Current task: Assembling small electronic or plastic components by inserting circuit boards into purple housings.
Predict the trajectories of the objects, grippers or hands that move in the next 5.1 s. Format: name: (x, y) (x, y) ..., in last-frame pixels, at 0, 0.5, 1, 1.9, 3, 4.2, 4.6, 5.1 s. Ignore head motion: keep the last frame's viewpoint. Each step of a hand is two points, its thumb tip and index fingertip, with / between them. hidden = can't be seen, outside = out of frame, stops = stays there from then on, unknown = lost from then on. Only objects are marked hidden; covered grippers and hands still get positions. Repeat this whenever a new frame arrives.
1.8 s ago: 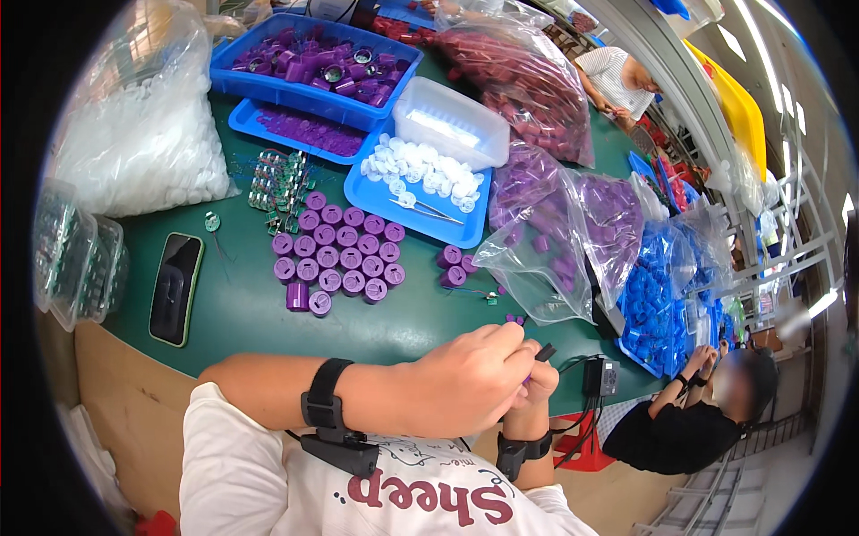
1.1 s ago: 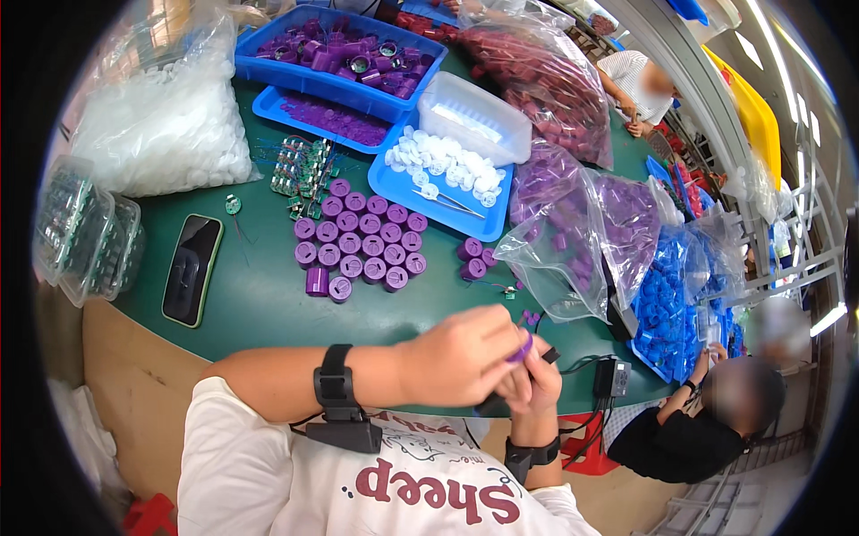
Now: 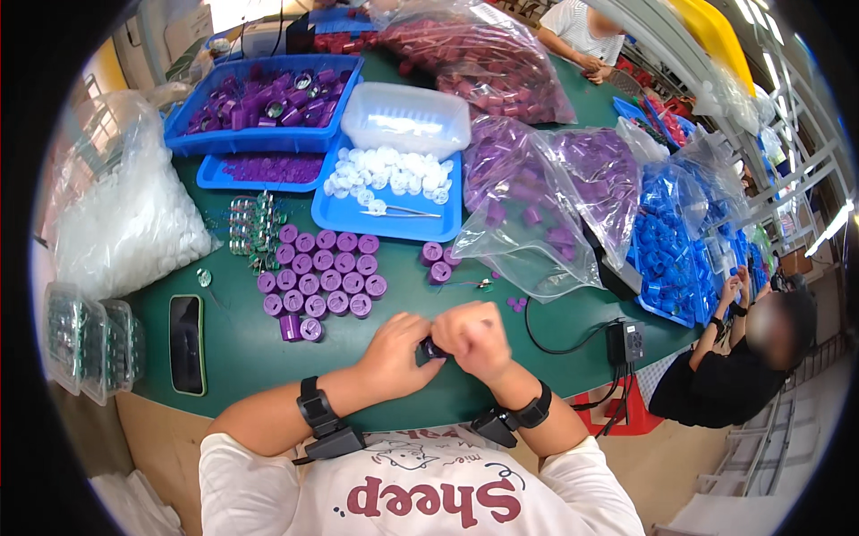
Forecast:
black rod tool: (438, 347) (498, 283) (504, 304) (487, 328) (487, 350) (486, 362) (498, 350) (500, 351)
purple cylindrical housing: (432, 351) (256, 136) (225, 169) stops
small round wired circuit board: (485, 285) (481, 283) (476, 301) (445, 310) (467, 331) (471, 345) (464, 328) (477, 325)
white plastic disc insert: hidden hidden hidden (431, 305) (463, 330) (466, 343) (460, 323) (472, 317)
left hand: (437, 358)/(432, 342) (267, 141)/(252, 114) (372, 212)/(369, 198) (435, 311)/(434, 298) (449, 343)/(463, 338) (458, 350)/(468, 338) (447, 336)/(452, 328) (457, 346)/(474, 324)
right hand: (457, 329)/(464, 354) (487, 291)/(493, 278) (479, 303)/(484, 299) (452, 314)/(454, 309) (482, 328)/(467, 317) (485, 347)/(476, 344) (469, 337)/(465, 332) (479, 331)/(478, 326)

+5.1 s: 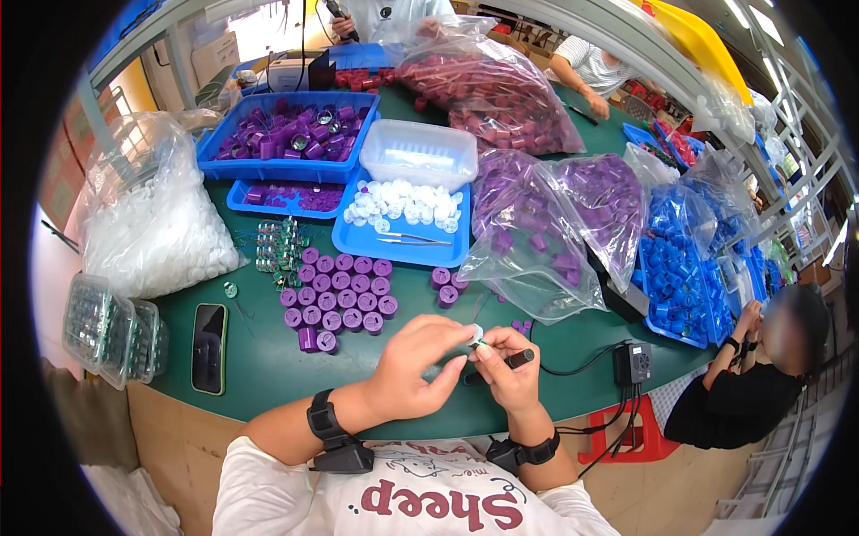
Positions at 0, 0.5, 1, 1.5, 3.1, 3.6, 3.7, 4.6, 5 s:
black rod tool: (501, 367) (494, 369) (508, 375) (530, 369) (537, 371) (522, 370) (522, 370) (532, 364) (520, 363)
small round wired circuit board: (476, 340) (476, 346) (473, 366) (514, 343) (530, 337) (495, 351) (494, 351) hidden hidden
white plastic disc insert: (474, 334) (476, 345) (471, 364) (514, 343) (530, 337) hidden hidden hidden hidden
purple cylindrical housing: (447, 295) (447, 295) (447, 295) (455, 277) (466, 345) (480, 350) (479, 350) (490, 364) (494, 369)
left hand: (458, 360)/(473, 338) (454, 343)/(466, 320) (459, 367)/(469, 347) (445, 311)/(449, 295) (464, 358)/(469, 330) (468, 364)/(481, 333) (468, 366)/(482, 335) (490, 371)/(499, 353) (489, 382)/(492, 361)
right hand: (481, 348)/(480, 344) (491, 352)/(484, 349) (484, 370)/(479, 368) (527, 351)/(522, 348) (545, 345)/(539, 344) (501, 355)/(494, 352) (500, 355)/(492, 352) (523, 354)/(499, 350) (523, 360)/(493, 354)

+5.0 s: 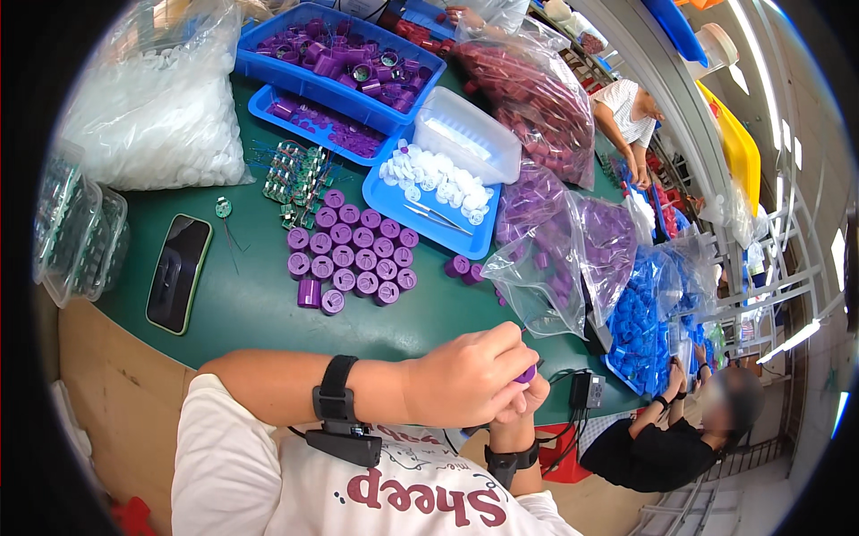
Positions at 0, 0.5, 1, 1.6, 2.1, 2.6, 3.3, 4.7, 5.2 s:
black rod tool: (524, 369) (509, 364) (495, 355) (444, 347) (448, 347) (462, 349) (559, 334) (458, 306) (468, 309)
purple cylindrical housing: (526, 373) (476, 338) (439, 349) (427, 358) (434, 350) (437, 348) (446, 318) (449, 289) (451, 292)
left hand: (519, 384)/(528, 365) (477, 350)/(486, 325) (434, 361)/(445, 336) (435, 363)/(436, 348) (441, 360)/(443, 342) (436, 357)/(439, 339) (444, 309)/(443, 312) (288, 130)/(261, 107) (271, 109)/(264, 103)
right hand: (533, 368)/(509, 356) (481, 347)/(474, 334) (529, 343)/(493, 368) (476, 356)/(478, 367) (467, 321)/(466, 350) (503, 330)/(481, 355) (623, 321)/(586, 344) (447, 299)/(456, 279) (451, 298)/(461, 281)

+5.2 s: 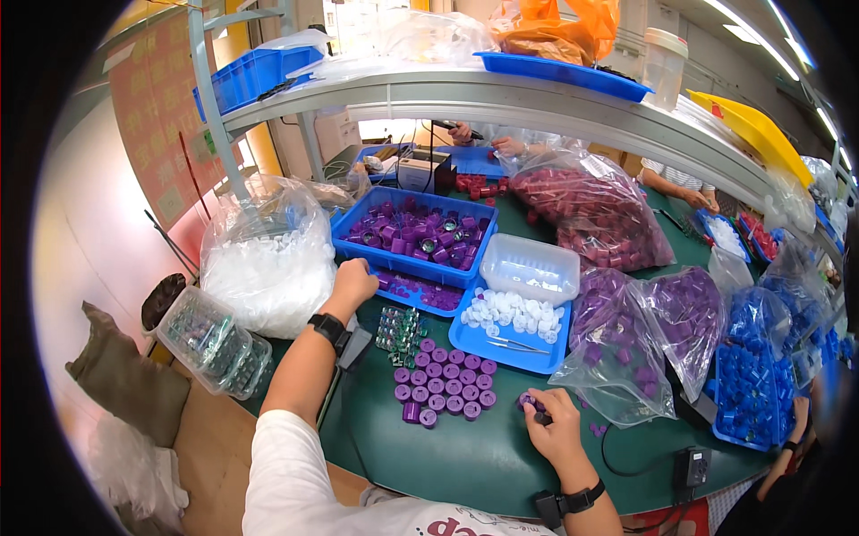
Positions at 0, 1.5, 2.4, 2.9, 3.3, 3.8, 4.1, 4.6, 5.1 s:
black rod tool: (542, 414) (543, 418) (548, 412) (569, 413) (581, 429) (593, 434) (574, 433) (565, 434) (578, 429)
strip of green circuit boards: (405, 335) (405, 335) (407, 339) (405, 319) (533, 421) (544, 426) (535, 425) (532, 424) (542, 425)
left hand: (372, 281)/(365, 277) (397, 224)/(395, 197) (410, 322)/(408, 318) (414, 282)/(414, 282) (555, 399)/(559, 391) (546, 432)/(541, 428) (540, 425)/(534, 420) (531, 421)/(531, 414) (540, 425)/(546, 421)
right hand: (527, 407)/(533, 392) (529, 416)/(534, 400) (534, 405)/(539, 392) (542, 403)/(549, 387) (551, 417)/(552, 409) (564, 427)/(562, 426) (555, 422)/(560, 420) (547, 427)/(554, 428) (555, 426)/(566, 422)

